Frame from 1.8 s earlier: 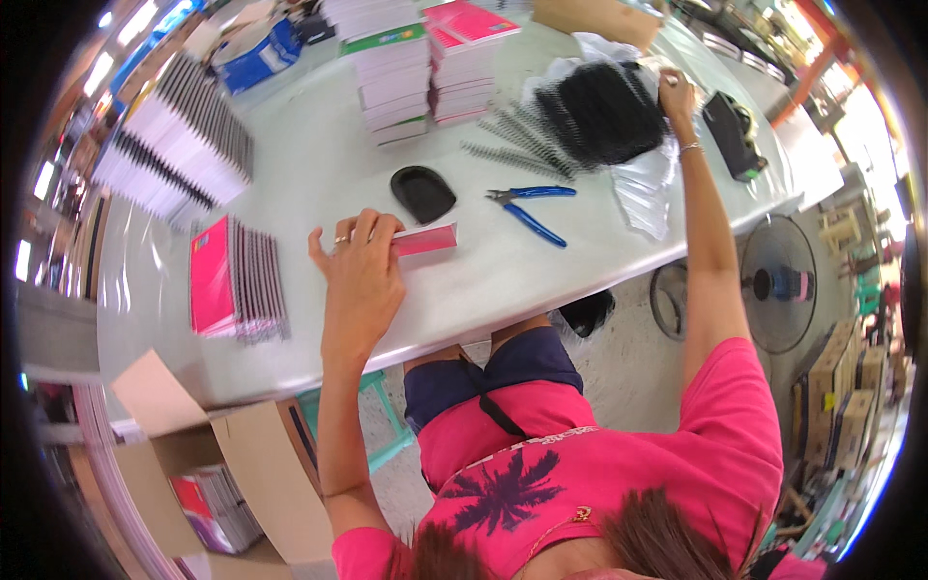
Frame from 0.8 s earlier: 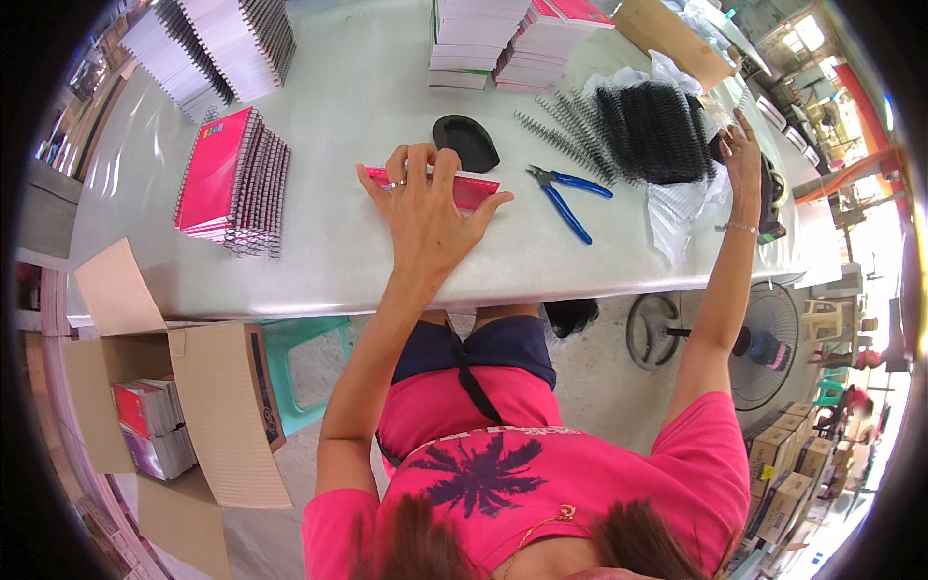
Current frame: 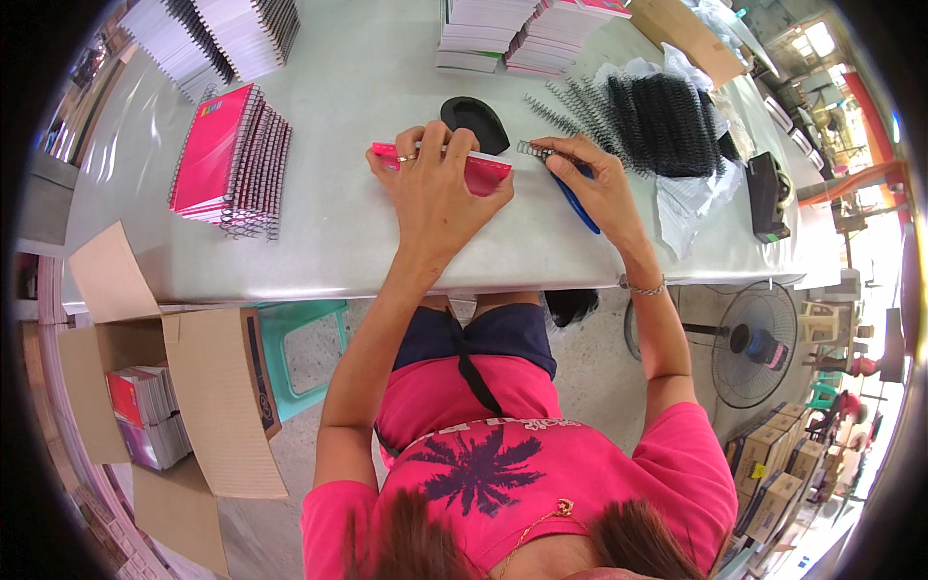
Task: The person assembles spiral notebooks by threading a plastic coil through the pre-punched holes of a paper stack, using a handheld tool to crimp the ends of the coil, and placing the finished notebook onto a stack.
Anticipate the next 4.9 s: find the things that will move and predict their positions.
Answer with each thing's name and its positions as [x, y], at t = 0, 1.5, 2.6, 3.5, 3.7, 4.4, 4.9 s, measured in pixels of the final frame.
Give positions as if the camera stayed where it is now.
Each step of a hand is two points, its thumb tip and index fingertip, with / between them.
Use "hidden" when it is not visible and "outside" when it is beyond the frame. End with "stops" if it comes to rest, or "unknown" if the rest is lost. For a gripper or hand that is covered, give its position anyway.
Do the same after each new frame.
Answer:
black spiral coil: [573, 161] [559, 170] [544, 217] [554, 185] [550, 182] [544, 183] [540, 179]
black rubber pad: [474, 125] [474, 125] [511, 157] [537, 137] stops
left hand: [498, 177]/[472, 151] [458, 163]/[409, 130] [466, 199]/[405, 146] [470, 186]/[401, 146] stops
right hand: [551, 163]/[535, 144] [505, 161]/[512, 155] [505, 185]/[506, 163] [494, 186]/[498, 170] stops

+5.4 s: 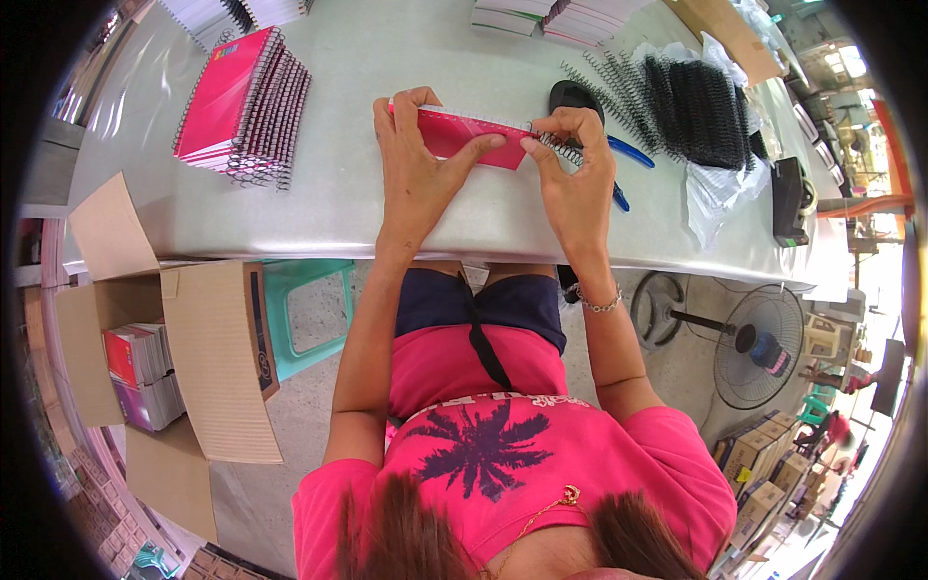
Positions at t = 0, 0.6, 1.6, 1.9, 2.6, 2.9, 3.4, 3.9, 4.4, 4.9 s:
pink notebook: [461, 138] [459, 136] [480, 156] [482, 157] [476, 154] [478, 161] [478, 161] [483, 166] [478, 164] [486, 161]
black spiral coil: [576, 154] [571, 146] [581, 206] [583, 196] [559, 198] [556, 202] [552, 190] [549, 189] [517, 166] [506, 154]
black rubber pad: [576, 103] [576, 103] [574, 114] [560, 107] [550, 151] [533, 159] [544, 140] [541, 153] [538, 128] [522, 116]
left hand: [495, 142]/[429, 98] [496, 139]/[427, 99] [505, 171]/[455, 107] [504, 172]/[455, 103] [500, 169]/[449, 114] [506, 179]/[451, 107] [507, 186]/[438, 93] [494, 169]/[446, 87] [483, 167]/[446, 90] [484, 161]/[449, 91]
right hand: [525, 143]/[537, 129] [525, 133]/[527, 123] [561, 149]/[566, 102] [575, 139]/[548, 111] [553, 176]/[540, 156] [543, 182]/[523, 159] [537, 166]/[547, 146] [548, 179]/[537, 153] [530, 154]/[535, 138] [524, 145]/[519, 115]

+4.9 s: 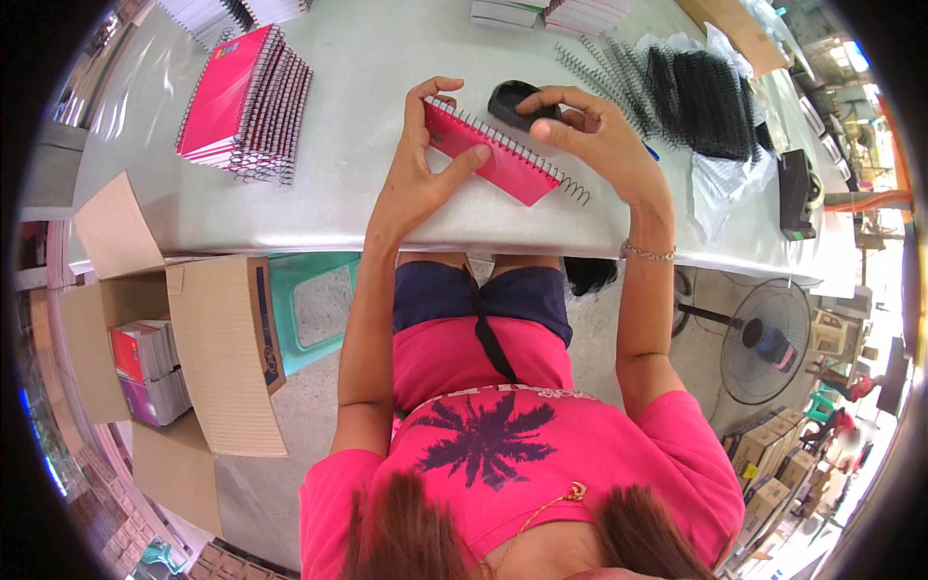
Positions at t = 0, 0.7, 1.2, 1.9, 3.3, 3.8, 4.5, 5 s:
pink notebook: [489, 154] [501, 149] [477, 142] [479, 138] [219, 80] [228, 66] stops
pink notebook: hidden hidden hidden hidden outside outside outside [549, 67]
black spiral coil: [509, 146] [518, 138] [490, 119] [489, 118] [194, 81] hidden hidden hidden
blue-handled pliers: [645, 148] [651, 136] [503, 165] [441, 185] [607, 142] [612, 148] stops
left hand: [487, 154]/[451, 84] [458, 134]/[449, 123] [437, 137]/[428, 129] [418, 156]/[423, 137] [185, 117]/[182, 129] [275, 85]/[211, 55] [304, 35]/outside [544, 69]/[538, 47]
right hand: [527, 137]/[522, 107] [625, 146]/[663, 113] [497, 205]/[520, 146] [447, 224]/[456, 166] [602, 152]/[609, 125] [640, 76]/[635, 66] outside [590, 133]/[594, 121]

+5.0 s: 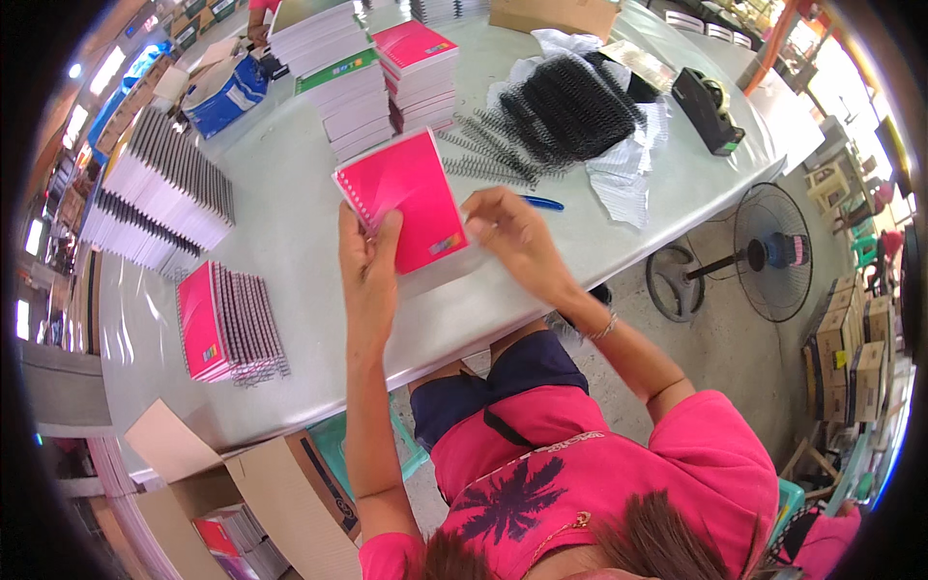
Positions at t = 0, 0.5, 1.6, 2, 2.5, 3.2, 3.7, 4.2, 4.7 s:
pink notebook: [402, 202] [373, 309] [370, 317] [374, 316] stops
black spiral coil: hidden hidden hidden hidden [635, 64] [602, 99] [504, 247] [472, 261] [468, 261]
left hand: [396, 210]/[387, 189] [370, 317]/[373, 297] [423, 292]/[386, 294] [428, 291]/[389, 291] [423, 294]/[386, 293] [429, 295]/[389, 294] [428, 290]/[388, 291] [428, 290]/[391, 292] [427, 287]/[387, 286]
right hand: [469, 225]/[468, 211] [626, 87]/[622, 74] [614, 89]/[614, 85] [622, 84]/[616, 79] [637, 76]/[638, 60] [600, 138]/[581, 85] [487, 244]/[459, 226] [455, 276]/[441, 257] [451, 280]/[436, 263]

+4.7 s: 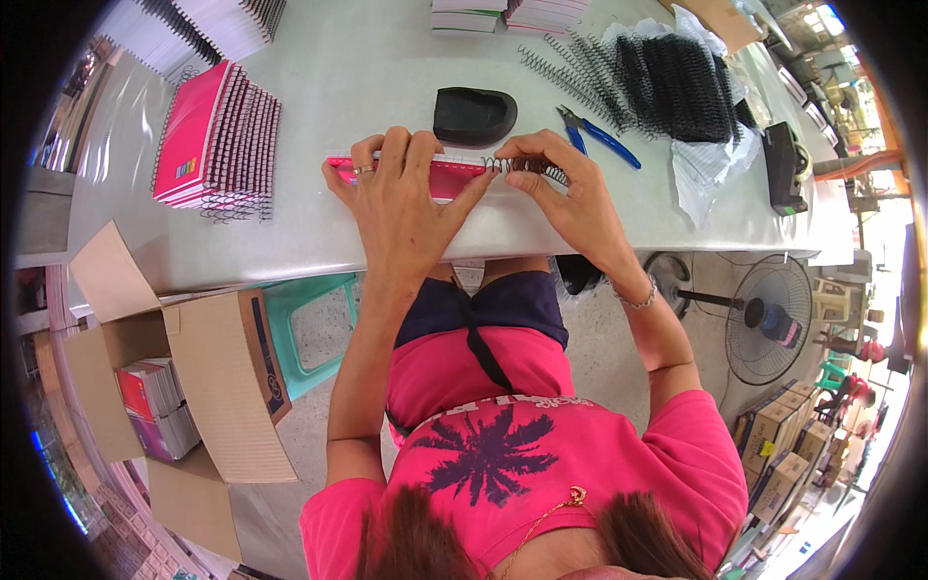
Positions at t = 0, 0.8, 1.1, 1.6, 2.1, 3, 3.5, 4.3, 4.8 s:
right hand: [511, 180]/[504, 154] [509, 171]/[500, 151] [510, 171]/[501, 151] [511, 176]/[500, 162] [512, 172]/[502, 151] [491, 165]/[482, 145] [492, 173]/[492, 154] [488, 171]/[486, 156] [479, 170]/[482, 162]

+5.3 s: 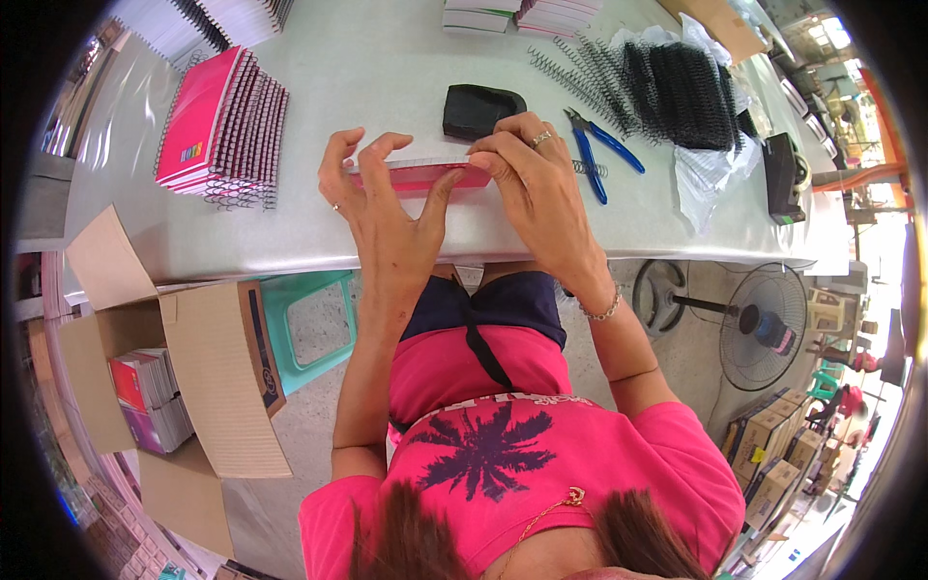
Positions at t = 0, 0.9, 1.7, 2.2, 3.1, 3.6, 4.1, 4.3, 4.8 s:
pink notebook: [418, 175] [413, 189] [429, 200] [432, 195] [439, 200] [439, 195] [446, 194] [457, 170] [464, 174]
black spiral coil: [538, 161] [516, 219] [497, 211] [511, 214] [486, 210] [475, 205] [468, 190] [472, 149] [484, 161]
black rubber pad: [483, 112] [468, 117] [502, 178] [506, 176] [481, 172] [471, 174] [458, 129] [512, 122] [512, 122]
blue-handled pliers: [594, 141] [594, 141] [594, 141] [594, 141] [594, 141] [594, 141] [594, 141] [597, 137] [629, 151]
left hand: [451, 173]/[404, 138] [436, 203]/[379, 162] [448, 207]/[388, 163] [454, 211]/[385, 141] [461, 216]/[397, 137] [461, 218]/[399, 135] [468, 208]/[401, 135] [447, 167]/[399, 135] [428, 168]/[413, 158]
right hand: [475, 168]/[480, 155] [445, 157]/[472, 107] [531, 188]/[505, 184] [532, 188]/[512, 187] [502, 182]/[494, 172] [499, 195]/[488, 174] [476, 140]/[468, 116] [554, 128]/[569, 97] [611, 155]/[637, 124]

